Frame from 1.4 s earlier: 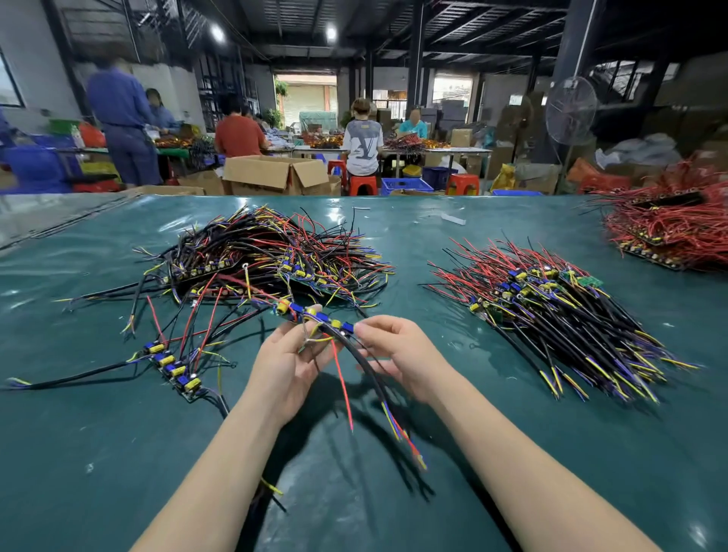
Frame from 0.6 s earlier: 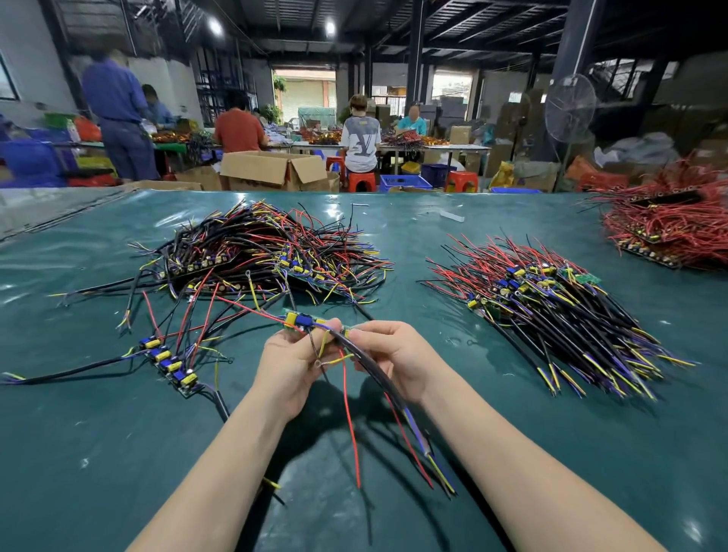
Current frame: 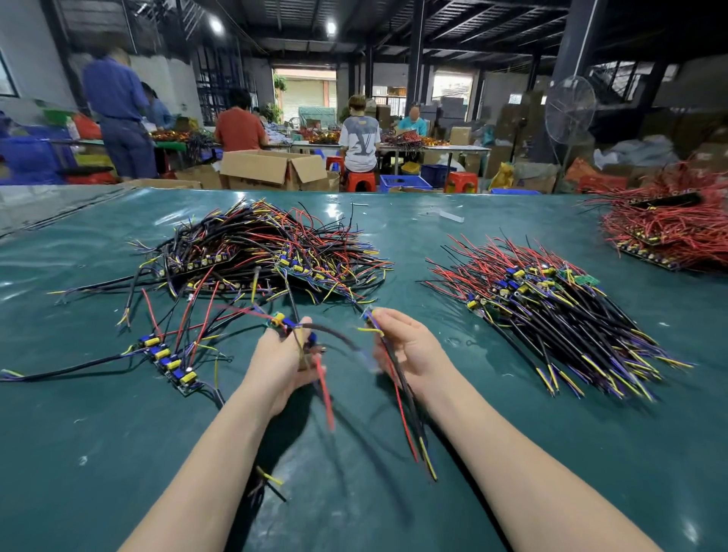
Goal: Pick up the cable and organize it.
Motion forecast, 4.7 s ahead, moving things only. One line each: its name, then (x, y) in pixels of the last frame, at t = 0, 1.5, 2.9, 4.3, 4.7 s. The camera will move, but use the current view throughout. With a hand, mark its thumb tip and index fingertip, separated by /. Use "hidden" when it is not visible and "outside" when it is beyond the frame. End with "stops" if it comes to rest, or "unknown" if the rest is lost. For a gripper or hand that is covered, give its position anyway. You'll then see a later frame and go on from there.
small circuit board with black cable and red leads: (369, 319) (353, 333) (352, 348) (350, 369) (348, 361)
small circuit board with black cable and bent red leads: (303, 333) (330, 323) stops
small circuit board with black cable and red leads: (283, 323) (366, 393) stops
left hand: (313, 317)/(315, 328) (367, 344)/(360, 335) (361, 357)/(356, 356) (350, 366)/(354, 367) (359, 362)/(356, 372)
right hand: (364, 320)/(359, 319) (354, 324)/(353, 323) (382, 318)/(389, 324) (422, 298)/(424, 301) (427, 294)/(424, 300)

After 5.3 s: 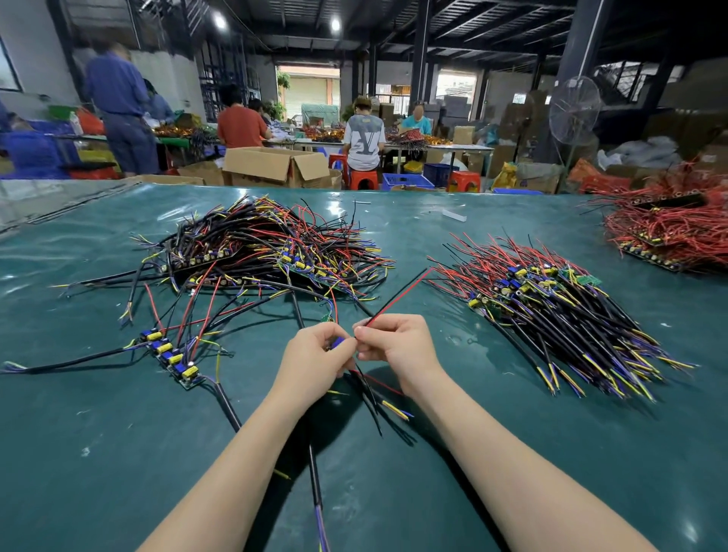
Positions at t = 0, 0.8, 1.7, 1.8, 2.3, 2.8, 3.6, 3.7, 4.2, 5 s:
small circuit board with black cable and red leads: (339, 345) (335, 344) (345, 347) (348, 351) (348, 351) (357, 351) (311, 307) (312, 305) (333, 290) (343, 295)
left hand: (349, 342)/(353, 352) (357, 335)/(362, 347) (359, 349)/(359, 357) (363, 352)/(361, 360) (363, 353)/(365, 365) (374, 361)/(384, 344) (304, 295)/(303, 296) (304, 292)/(303, 291) (338, 323)/(336, 317) (342, 314)/(346, 317)
right hand: (352, 331)/(351, 332) (372, 311)/(376, 315) (410, 296)/(410, 300) (418, 293)/(414, 301) (431, 289)/(433, 295) (438, 288)/(426, 298) (339, 338)/(337, 338) (338, 339)/(335, 335) (343, 333)/(347, 334) (340, 340)/(348, 338)

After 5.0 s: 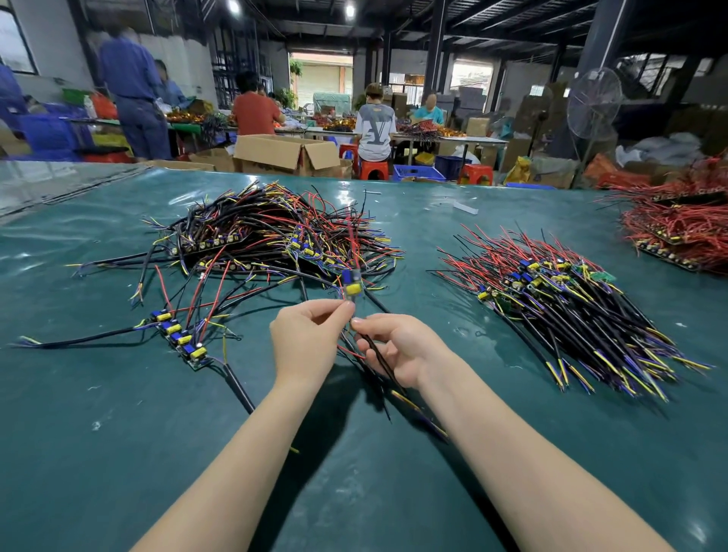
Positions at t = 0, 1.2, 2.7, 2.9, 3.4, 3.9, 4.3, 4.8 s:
small circuit board with black cable and red leads: (351, 282) (362, 289) (381, 284) (379, 278) (403, 279) (429, 272) (457, 275) (464, 284)
left hand: (350, 301)/(355, 304) (353, 303)/(364, 315) (361, 304)/(367, 315) (357, 299)/(365, 308) (373, 324)/(386, 330) (381, 339)/(387, 349) (385, 344)/(389, 360) (392, 363)/(395, 379)
right hand: (347, 327)/(356, 325) (351, 287)/(356, 307) (372, 290)/(375, 290) (354, 295)/(351, 305) (383, 289)/(376, 297) (402, 278)/(404, 285) (439, 273)/(434, 279) (446, 279)/(442, 284)

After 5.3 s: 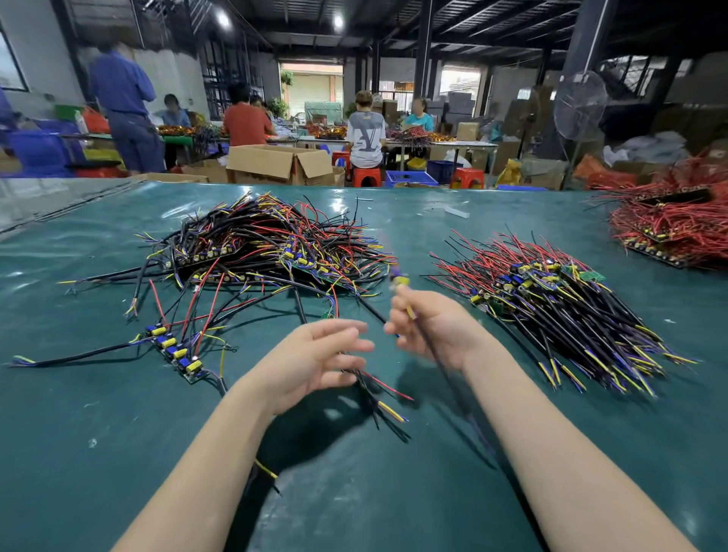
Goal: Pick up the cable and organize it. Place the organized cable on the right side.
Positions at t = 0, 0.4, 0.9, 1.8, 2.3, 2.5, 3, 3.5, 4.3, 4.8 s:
small circuit board with black cable and red leads: (399, 279) (331, 321) (327, 320) (317, 319) (395, 253) (492, 212) hidden hidden hidden hidden
small circuit board with black cable and bent red leads: (333, 314) (333, 314) (333, 314) (333, 314) (333, 314) (333, 314) (328, 326) (335, 332) (361, 312) (360, 319)
small circuit board with black cable and red leads: (369, 390) (369, 390) (369, 390) (369, 390) (369, 390) (369, 390) (322, 337) (325, 345) (328, 338) (327, 347)
left hand: (362, 342)/(375, 336) (345, 325)/(344, 324) (338, 314)/(328, 316) (333, 320)/(320, 316) (321, 305)/(318, 305) (333, 323)/(332, 316) (329, 345)/(327, 321) (332, 342)/(319, 315) (350, 322)/(359, 322) (350, 330)/(363, 331)
right hand: (397, 285)/(405, 302) (346, 335)/(352, 350) (344, 330)/(353, 338) (350, 327)/(350, 331) (414, 267)/(409, 272) (513, 224)/(508, 236) (439, 277)/(428, 270) (343, 342)/(330, 341) (361, 303)/(364, 318) (365, 308)/(361, 324)

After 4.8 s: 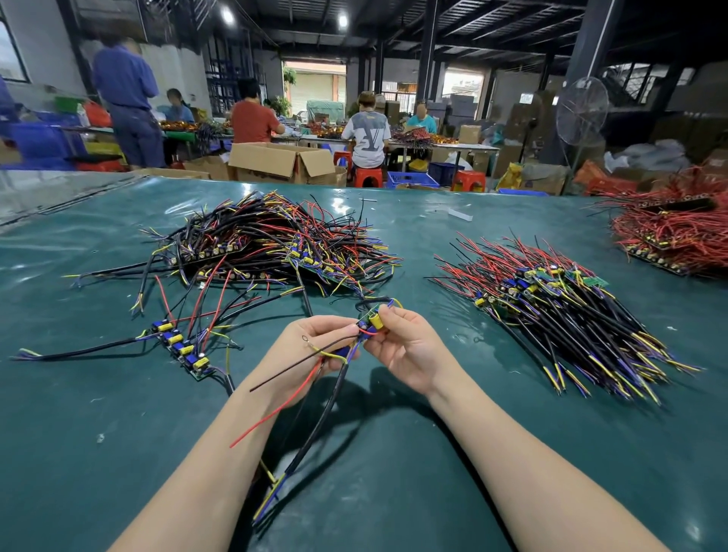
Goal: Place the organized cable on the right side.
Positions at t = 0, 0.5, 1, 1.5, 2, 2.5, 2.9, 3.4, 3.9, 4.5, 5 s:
small circuit board with black cable and bent red leads: (372, 320) (383, 312) (364, 330) (322, 305) (356, 334) (346, 306) (347, 330) (355, 334) (363, 370) (345, 357) (341, 355)
small circuit board with black cable and red leads: (347, 347) (325, 335) (295, 330) stops
left hand: (358, 330)/(372, 332) (336, 312)/(350, 310) (364, 324)/(364, 312) (316, 296)/(319, 295) (356, 316)/(359, 316) (345, 317)/(348, 289) (354, 331)/(342, 310) (362, 336)/(358, 337) (369, 343)/(370, 354) (358, 336)/(363, 342) (352, 333)/(355, 339)
right hand: (373, 309)/(371, 325) (382, 298)/(380, 307) (359, 313)/(361, 309) (343, 316)/(351, 339) (367, 323)/(338, 294) (348, 320)/(364, 338) (349, 321)/(353, 324) (362, 317)/(366, 318) (396, 294)/(392, 288) (357, 329)/(360, 326) (365, 336)/(368, 332)

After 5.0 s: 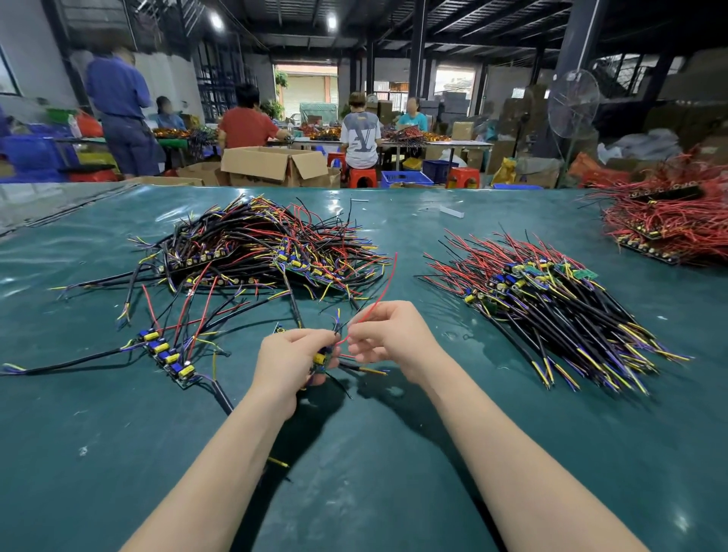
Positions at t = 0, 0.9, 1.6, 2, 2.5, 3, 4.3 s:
left hand: (338, 334)/(340, 341) (345, 338)/(349, 345) (332, 337)/(327, 345) (330, 345)/(344, 357) (341, 337)/(349, 348) (347, 343)/(351, 353) (344, 335)/(354, 340)
right hand: (351, 337)/(352, 333) (342, 323)/(339, 321) (345, 321)/(344, 316) (348, 332)/(347, 328) (357, 312)/(355, 314) (380, 299)/(379, 299) (398, 303)/(395, 306)

